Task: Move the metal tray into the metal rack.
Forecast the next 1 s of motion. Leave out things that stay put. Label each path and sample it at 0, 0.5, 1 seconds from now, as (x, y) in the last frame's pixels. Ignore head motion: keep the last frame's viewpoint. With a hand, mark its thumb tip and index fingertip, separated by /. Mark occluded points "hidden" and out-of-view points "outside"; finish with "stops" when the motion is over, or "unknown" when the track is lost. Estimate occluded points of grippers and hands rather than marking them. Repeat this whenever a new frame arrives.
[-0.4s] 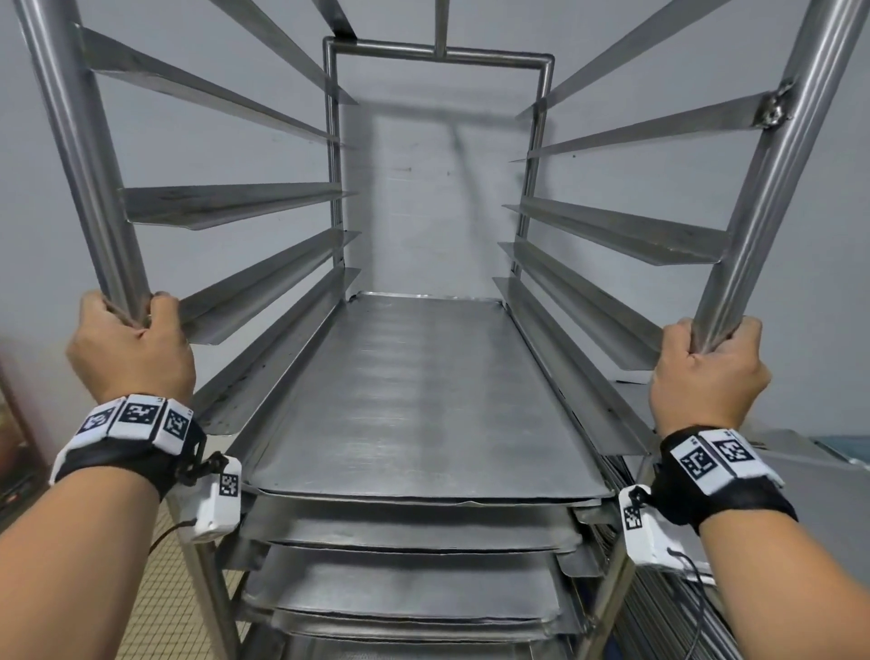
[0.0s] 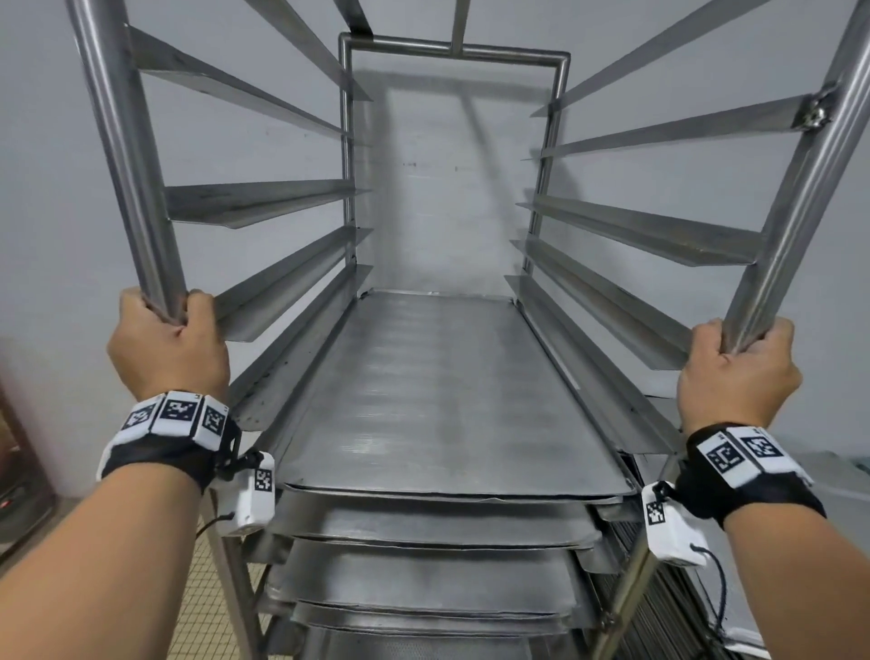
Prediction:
tall metal tray rack: (443, 343) (461, 312) (460, 304)
left hand: (183, 292)/(176, 311) (256, 270)/(252, 292) (264, 269)/(258, 278)
right hand: (729, 323)/(734, 331) (683, 291)/(688, 300) (677, 286)/(684, 295)

